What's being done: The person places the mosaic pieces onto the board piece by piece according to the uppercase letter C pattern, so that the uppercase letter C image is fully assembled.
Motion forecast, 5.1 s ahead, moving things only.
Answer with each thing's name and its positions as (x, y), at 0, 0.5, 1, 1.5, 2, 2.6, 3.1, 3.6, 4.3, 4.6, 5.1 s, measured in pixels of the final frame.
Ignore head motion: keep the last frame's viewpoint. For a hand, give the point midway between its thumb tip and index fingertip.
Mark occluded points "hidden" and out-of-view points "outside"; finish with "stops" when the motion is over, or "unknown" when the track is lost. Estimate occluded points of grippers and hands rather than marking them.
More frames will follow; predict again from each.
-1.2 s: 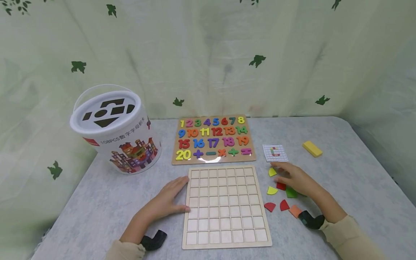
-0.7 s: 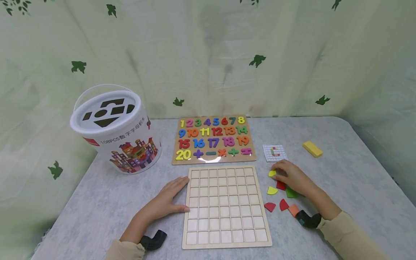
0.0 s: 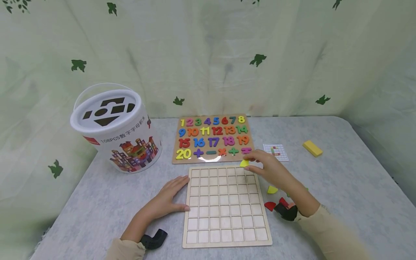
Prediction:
yellow quarter-circle tile: (245, 163) (216, 173) (216, 180) stops
red square tile: (281, 184) (281, 184) (281, 184) (281, 184) (281, 184) (281, 184) (281, 184) (263, 171) (224, 176) (223, 180) (223, 180)
right hand: (238, 164) (209, 174) (209, 181) (208, 181) (213, 176) (261, 175) (273, 185) (258, 173) (218, 176) (217, 181) (217, 181)

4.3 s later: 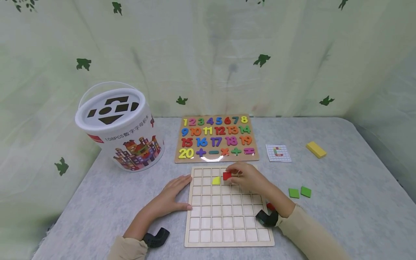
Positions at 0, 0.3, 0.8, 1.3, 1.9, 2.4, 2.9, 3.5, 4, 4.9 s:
yellow quarter-circle tile: (275, 190) (275, 190) (275, 190) (275, 190) (275, 191) (272, 189) (263, 178) (236, 175) (235, 178) (234, 180)
right hand: (220, 176) (219, 181) (219, 181) (245, 174) (266, 190) (263, 191) (255, 180) (227, 176) (227, 179) (235, 175)

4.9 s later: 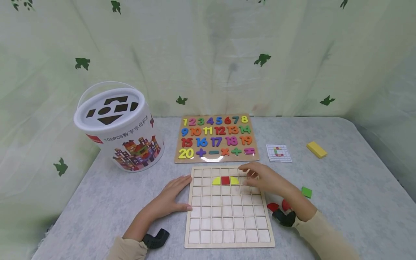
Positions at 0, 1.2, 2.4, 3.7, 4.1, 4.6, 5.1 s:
green square tile: hidden (295, 192) (218, 185) (216, 190) stops
right hand: (235, 176) (285, 192) (211, 186) (216, 184) (250, 177) (285, 184) (298, 194)

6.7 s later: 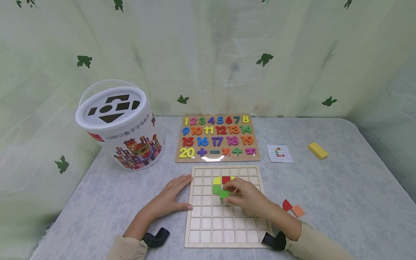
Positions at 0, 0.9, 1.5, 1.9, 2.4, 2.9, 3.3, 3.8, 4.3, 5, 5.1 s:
green square tile: (224, 194) (220, 199) stops
red quarter-circle tile: (287, 205) (287, 205) (287, 205) (287, 205) (287, 205) (287, 205) (287, 205) (272, 198) (235, 206) (219, 210) (219, 210)
right hand: (217, 195) (213, 199) (211, 201) (215, 198) (250, 192) (276, 202) (277, 206) (263, 200) (228, 208) (210, 212) (210, 211)

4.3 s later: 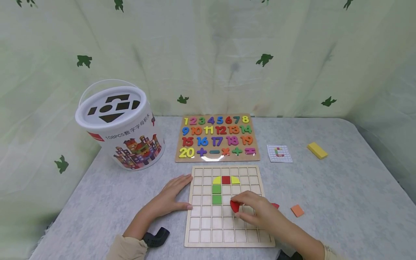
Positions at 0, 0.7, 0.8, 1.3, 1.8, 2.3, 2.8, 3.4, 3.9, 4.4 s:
red quarter-circle tile: (235, 206) (219, 210) stops
orange square tile: (298, 210) (298, 210) (298, 210) (298, 210) (298, 210) (298, 210) (297, 210) (291, 206) (256, 206) (234, 211)
right hand: (228, 207) (210, 211) (210, 211) (210, 211) (221, 206) (266, 198) (285, 210) (282, 208) (247, 207) (226, 212)

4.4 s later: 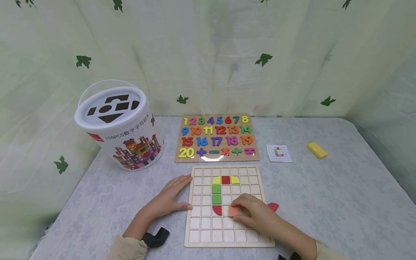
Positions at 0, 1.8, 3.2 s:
right hand: (225, 212) (264, 209) (268, 211)

